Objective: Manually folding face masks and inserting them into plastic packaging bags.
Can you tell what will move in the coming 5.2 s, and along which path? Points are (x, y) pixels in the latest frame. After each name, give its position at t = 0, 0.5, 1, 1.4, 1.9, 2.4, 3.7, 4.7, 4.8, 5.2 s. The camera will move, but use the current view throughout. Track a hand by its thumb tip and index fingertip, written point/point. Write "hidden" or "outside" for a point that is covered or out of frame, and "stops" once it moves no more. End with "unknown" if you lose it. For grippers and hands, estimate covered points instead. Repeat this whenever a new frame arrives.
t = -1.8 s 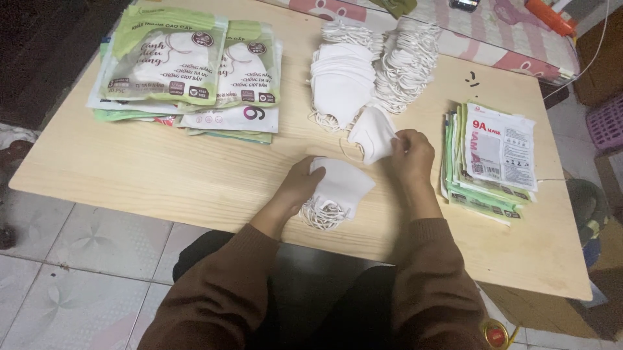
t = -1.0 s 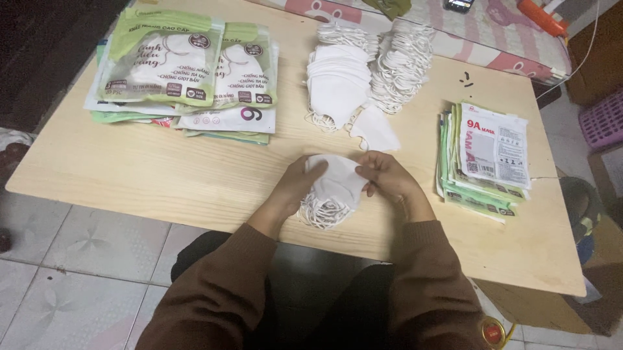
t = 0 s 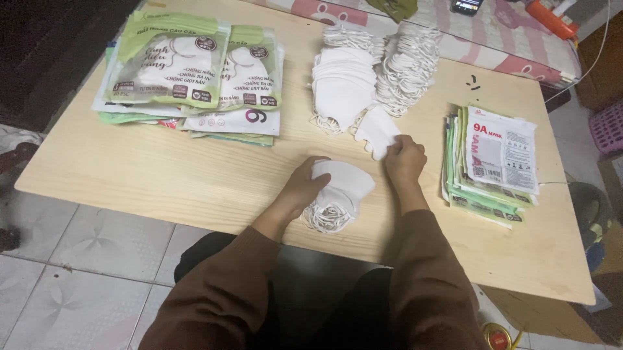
thick stack of white face masks: (337, 193) (339, 194) (333, 196) (336, 192) (321, 157) (327, 168) (340, 170) (334, 176) (334, 177) (336, 187)
single white face mask: (377, 131) (387, 123) (381, 154) (342, 182) hidden hidden hidden hidden hidden hidden
small pile of white face masks: hidden hidden hidden hidden (328, 212) (379, 146) (392, 147) stops
left hand: (329, 176)/(328, 158) (329, 173)/(327, 159) (325, 168)/(325, 159) (317, 149)/(328, 154) (303, 138)/(297, 120) (311, 150)/(309, 137) (305, 144)/(321, 158) (312, 145)/(326, 161) (315, 146)/(328, 163) (335, 151)/(340, 159)
right hand: (392, 149)/(397, 140) (415, 137)/(416, 127) (420, 155)/(419, 144) (364, 181)/(358, 174) (332, 193)/(345, 157) (377, 163)/(401, 131) (333, 184)/(341, 169) (329, 191)/(332, 175) (334, 188)/(333, 177) (343, 185)/(341, 164)

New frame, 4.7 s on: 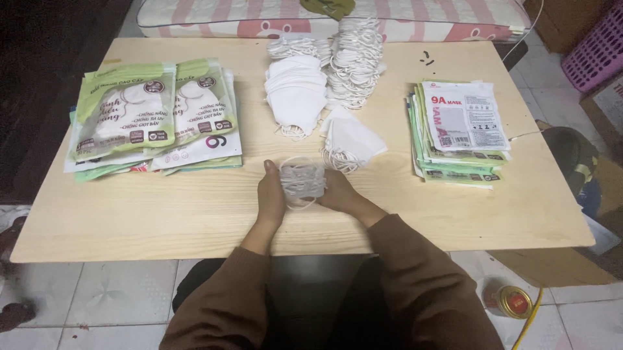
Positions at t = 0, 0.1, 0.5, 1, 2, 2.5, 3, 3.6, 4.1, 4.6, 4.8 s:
thick stack of white face masks: (302, 181) (302, 182) (306, 191) (305, 185) (297, 195) (293, 203) stops
left hand: (267, 157)/(290, 168) (270, 158)/(293, 170) (291, 157)/(304, 164) (298, 180)/(295, 164) (271, 165)/(282, 167) (274, 161)/(294, 175) (274, 155)/(298, 173) (275, 157)/(308, 166) (277, 163)/(301, 174) stops
right hand: (302, 197)/(302, 180) (307, 193)/(305, 182) (314, 188)/(307, 168) (329, 158)/(329, 140) (287, 207)/(293, 188) (306, 202)/(299, 189) (308, 198)/(298, 166) (310, 190)/(300, 180) (306, 199)/(300, 187) (303, 198)/(295, 193) (299, 202)/(293, 193)

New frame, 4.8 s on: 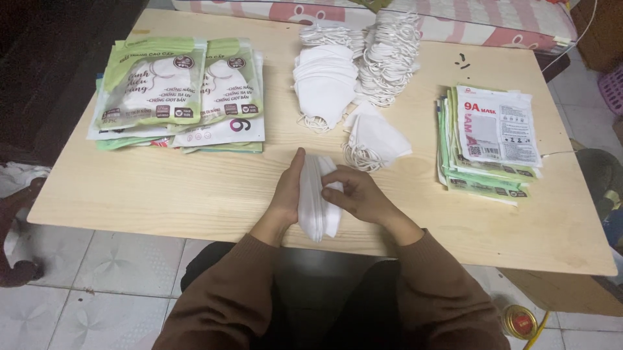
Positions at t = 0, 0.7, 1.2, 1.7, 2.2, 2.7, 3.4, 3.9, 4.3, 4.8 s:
left hand: (303, 149)/(319, 166) (305, 151)/(320, 163) (303, 150)/(322, 163) (305, 153)/(321, 166) (306, 151)/(320, 164) (309, 151)/(323, 162) (306, 151)/(321, 162) (307, 150)/(323, 164) (310, 151)/(322, 164) (328, 166)/(311, 153)
right hand: (322, 194)/(316, 185) (324, 186)/(317, 176) (327, 187)/(324, 149) (326, 187)/(318, 170) (328, 185)/(320, 169) (330, 183)/(320, 165) (331, 182)/(322, 160) (327, 187)/(322, 165) (329, 182)/(321, 165) (331, 188)/(330, 161)

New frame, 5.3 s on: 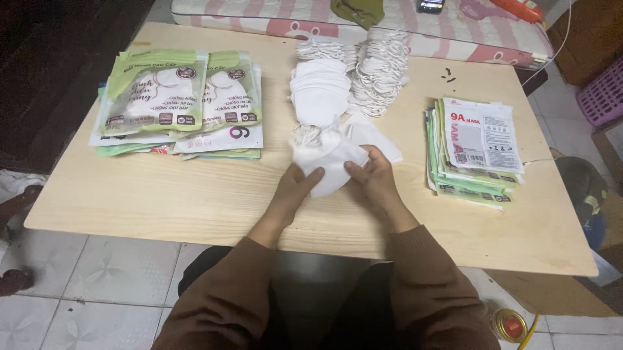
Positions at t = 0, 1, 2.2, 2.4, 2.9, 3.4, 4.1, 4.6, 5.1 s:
thick stack of white face masks: (326, 160) (323, 175) (284, 149) (284, 149) (284, 148) (277, 148) (311, 159) (358, 165) (368, 161)
white 9A mask plastic bag: (481, 135) (481, 135) (479, 141) (479, 141) (479, 154) (419, 157) (301, 209) (301, 204) (284, 199)
left hand: (321, 170)/(303, 166) (318, 186)/(311, 168) (297, 167)/(298, 154) (292, 168)/(300, 151) (291, 167)/(296, 148) (292, 168)/(293, 150) (311, 177)/(302, 162) (308, 160)/(308, 163) (326, 206)/(321, 193)
right hand: (346, 163)/(352, 150) (349, 193)/(342, 154) (463, 167)/(463, 158) (472, 189)/(461, 155) (480, 189)/(469, 177) (420, 180)/(417, 152) (383, 139)/(339, 152) (353, 182)/(357, 157) (371, 171)/(375, 143)

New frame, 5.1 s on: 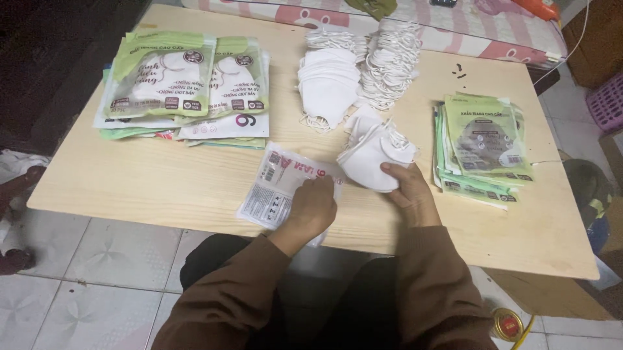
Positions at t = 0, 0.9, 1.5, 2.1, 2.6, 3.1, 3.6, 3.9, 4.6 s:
thick stack of white face masks: (376, 157) (329, 184) (328, 188) (311, 191) (313, 197) (321, 217) (326, 191) (325, 197) (338, 144)
white 9A mask plastic bag: (289, 192) (289, 196) (285, 194) (285, 191) (312, 201) (326, 218) (338, 182) (333, 190) (349, 133)
left hand: (331, 201)/(327, 187) (305, 175)/(303, 167) (310, 199)/(315, 167) (327, 200)/(321, 156) (363, 219)/(361, 189) (322, 174)/(322, 188) (311, 162)/(313, 165) (323, 169)/(319, 168) (249, 134)/(268, 135)
right hand: (379, 167)/(384, 139) (329, 194)/(328, 181) (327, 185)/(328, 178) (318, 198)/(314, 191) (339, 186)/(337, 181) (360, 166)/(356, 167) (357, 169)/(365, 153) (356, 172)/(363, 170) (340, 163)/(365, 154)

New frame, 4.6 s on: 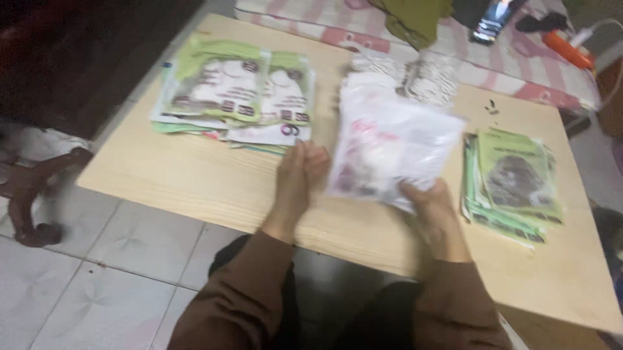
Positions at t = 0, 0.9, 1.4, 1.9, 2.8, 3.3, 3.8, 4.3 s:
thick stack of white face masks: (382, 160) (260, 82) (260, 73) stops
white 9A mask plastic bag: (393, 151) (268, 74) stops
left hand: (301, 139)/(316, 143) (349, 210)/(349, 205) (359, 205)/(359, 197) (357, 191)/(354, 180) (351, 172)/(356, 169) (350, 177)/(354, 177) (341, 166)/(347, 166) (351, 174)/(357, 175)
right hand: (382, 179)/(404, 173) (283, 82)/(314, 62) (419, 113)/(433, 99) (411, 170)/(437, 150) (378, 186)/(381, 177) (371, 182)/(370, 170) (396, 177)/(397, 171) (374, 184)/(373, 180)

